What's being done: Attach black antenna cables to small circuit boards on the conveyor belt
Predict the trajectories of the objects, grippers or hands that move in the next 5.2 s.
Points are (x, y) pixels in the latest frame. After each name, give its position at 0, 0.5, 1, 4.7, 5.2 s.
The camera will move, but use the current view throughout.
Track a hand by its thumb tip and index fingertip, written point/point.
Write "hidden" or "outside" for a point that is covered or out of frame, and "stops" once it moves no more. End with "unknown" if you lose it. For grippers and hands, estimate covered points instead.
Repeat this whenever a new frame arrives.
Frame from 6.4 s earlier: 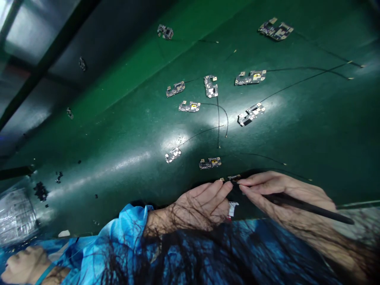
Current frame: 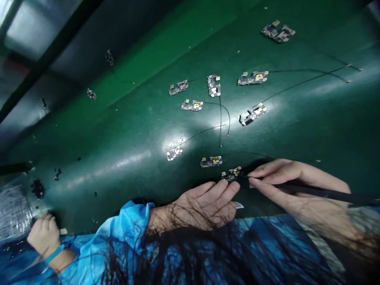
black tweezers: (309, 191) (303, 192) (301, 193) outside (275, 69)
small circuit board with cable: (232, 173) (232, 172) (232, 173) outside outside
small circuit board with cable: hidden hidden hidden outside (233, 81)
left hand: (231, 207)/(229, 205) (227, 202)/(225, 199) (223, 204)/(226, 199) unknown
right hand: (249, 179)/(261, 187) (243, 179)/(255, 189) (243, 179)/(253, 190) outside unknown

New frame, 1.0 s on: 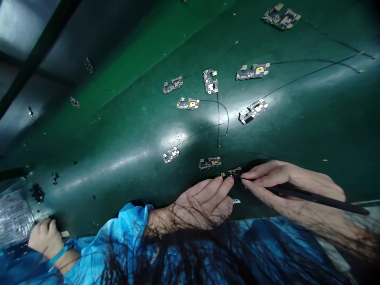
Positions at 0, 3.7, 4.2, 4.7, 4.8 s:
black tweezers: (304, 196) outside (276, 61) (290, 206) (286, 217)
red and white sticker sheet: (236, 203) hidden hidden (220, 201) (221, 202)
small circuit board with cable: (232, 173) outside stops
small circuit board with cable: hidden outside (231, 76) (226, 186) (226, 186)
right hand: (243, 180)/(254, 191) outside unknown

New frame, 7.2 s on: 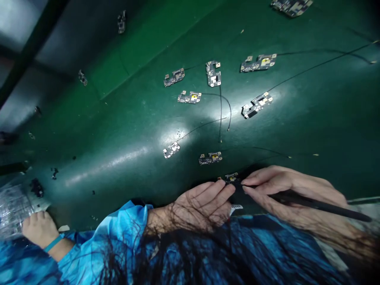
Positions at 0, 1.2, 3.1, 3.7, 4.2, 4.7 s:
black tweezers: (306, 202) (298, 206) (303, 47) (282, 153) (271, 212) (274, 208)
red and white sticker sheet: (235, 209) (234, 209) (212, 179) (216, 191) stops
small circuit board with cable: (229, 179) (228, 176) outside outside hidden hidden
left hand: (227, 213)/(226, 202) (225, 209)/(217, 205) (210, 176)/(211, 171) (213, 184)/(218, 182) (215, 188)/(219, 186) (213, 188)/(216, 181)
right hand: (246, 187)/(257, 199) (251, 192)/(252, 203) (228, 51)/(242, 66) unknown

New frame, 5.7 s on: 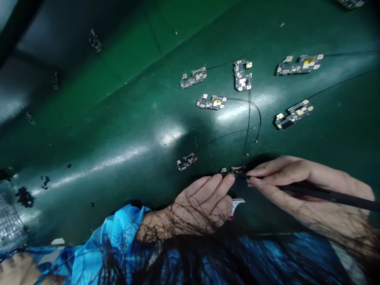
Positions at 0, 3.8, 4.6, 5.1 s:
black tweezers: (312, 192) (312, 233) (285, 184) (237, 165)
red and white sticker sheet: (236, 207) (231, 199) (228, 207) (199, 195)
small circuit board with cable: (233, 171) (124, 11) stops
left hand: (227, 206)/(227, 199) (227, 192)/(236, 192) (210, 206)/(226, 204) (188, 192)/(197, 190)
right hand: (249, 180)/(262, 189) (261, 215)/(260, 225) (231, 180)/(251, 188) (195, 164)/(203, 170)

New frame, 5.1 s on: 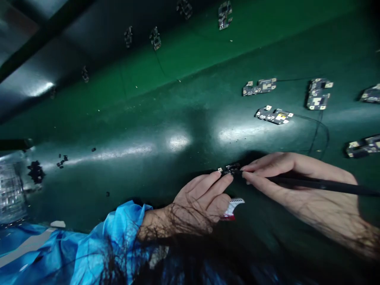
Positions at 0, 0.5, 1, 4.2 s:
black tweezers: (309, 184) (300, 186) (300, 188) hidden
left hand: (221, 201)/(228, 201) (217, 205)/(223, 203) (222, 211)/(218, 204) unknown

